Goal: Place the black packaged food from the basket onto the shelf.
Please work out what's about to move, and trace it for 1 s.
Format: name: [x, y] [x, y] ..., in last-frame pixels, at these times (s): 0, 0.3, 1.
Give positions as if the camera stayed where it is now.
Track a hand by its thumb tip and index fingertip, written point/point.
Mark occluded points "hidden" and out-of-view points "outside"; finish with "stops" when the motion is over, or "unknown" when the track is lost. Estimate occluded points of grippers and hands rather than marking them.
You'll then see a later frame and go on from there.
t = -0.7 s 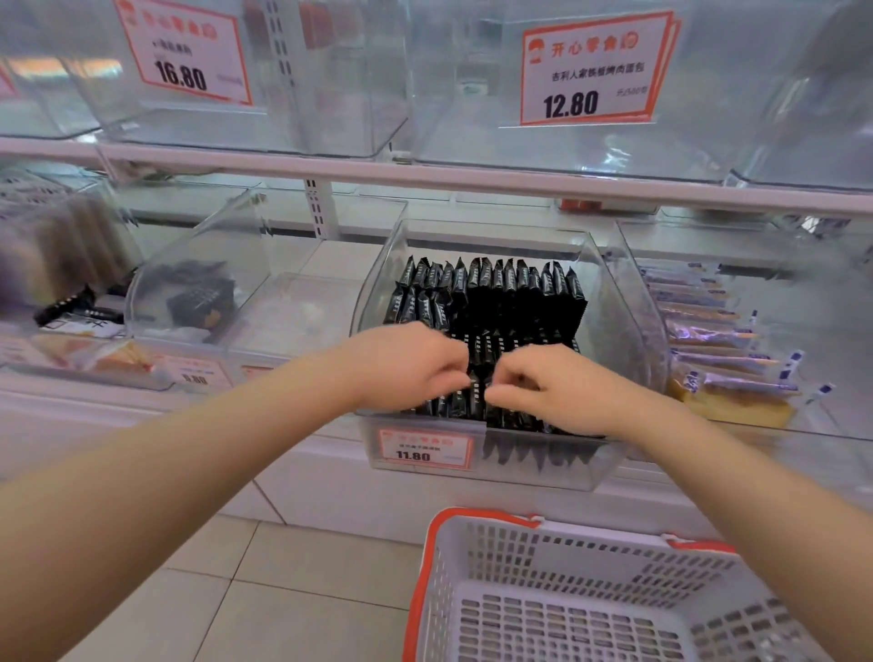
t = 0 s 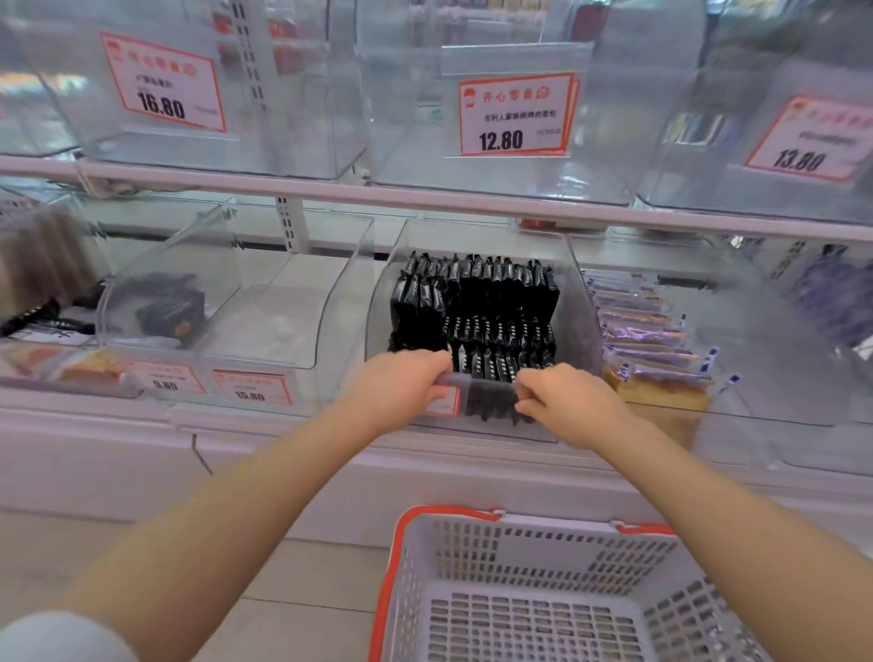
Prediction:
left hand: [447, 383]/[441, 374] [454, 391]/[452, 384] [555, 394]/[555, 391]
right hand: [513, 396]/[526, 398] [521, 407]/[527, 402] [603, 403]/[598, 407]

